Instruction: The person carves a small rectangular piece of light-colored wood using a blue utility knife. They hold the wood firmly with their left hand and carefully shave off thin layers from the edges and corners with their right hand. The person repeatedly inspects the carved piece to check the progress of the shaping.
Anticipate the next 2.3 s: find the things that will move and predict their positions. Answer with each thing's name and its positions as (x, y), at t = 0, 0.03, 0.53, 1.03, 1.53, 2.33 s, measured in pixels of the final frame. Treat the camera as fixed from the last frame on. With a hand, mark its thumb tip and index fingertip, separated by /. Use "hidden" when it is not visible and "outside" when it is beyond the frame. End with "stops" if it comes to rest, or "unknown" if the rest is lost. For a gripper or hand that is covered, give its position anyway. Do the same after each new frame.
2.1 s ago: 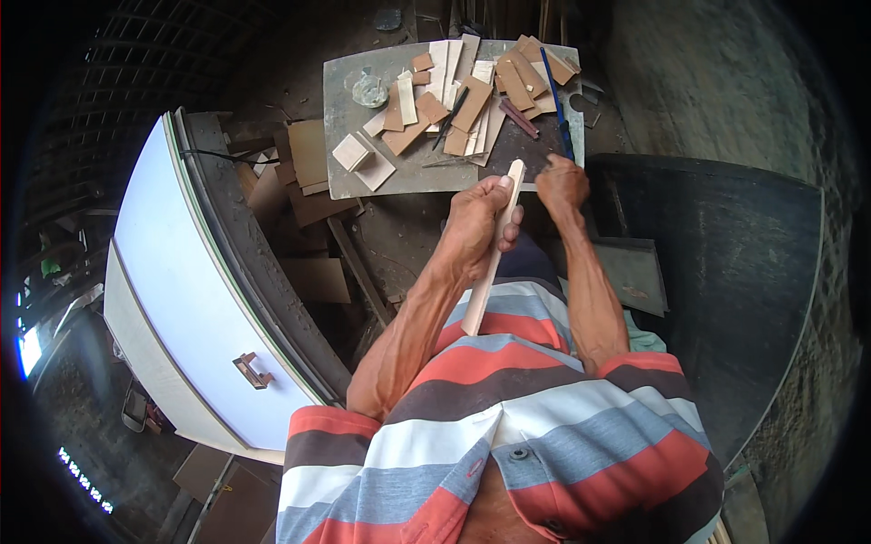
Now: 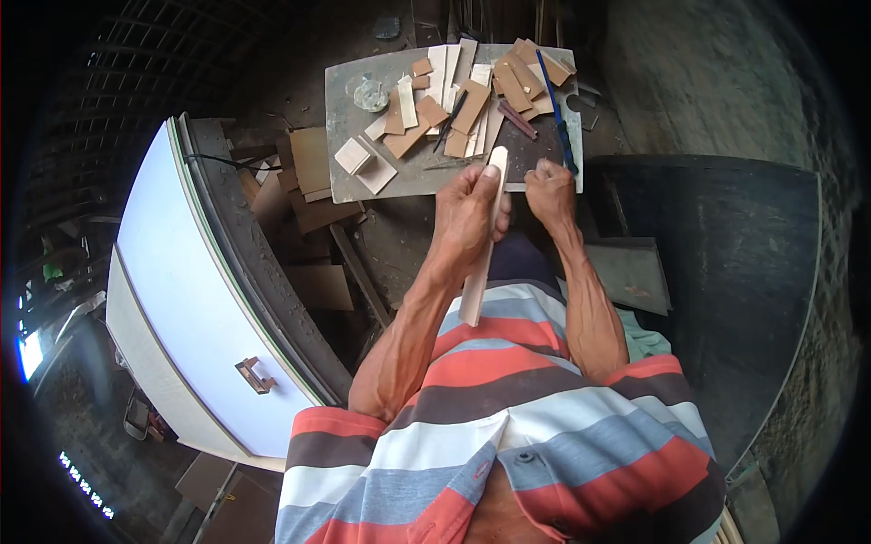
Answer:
small utility knife: (523, 188) (520, 187) (514, 173) (536, 170) (516, 172) (515, 180)
right hand: (533, 171)/(537, 177) (529, 175)/(534, 182) (498, 172)/(505, 176) (513, 175)/(518, 183) (498, 176)/(505, 173) (506, 177)/(513, 183)

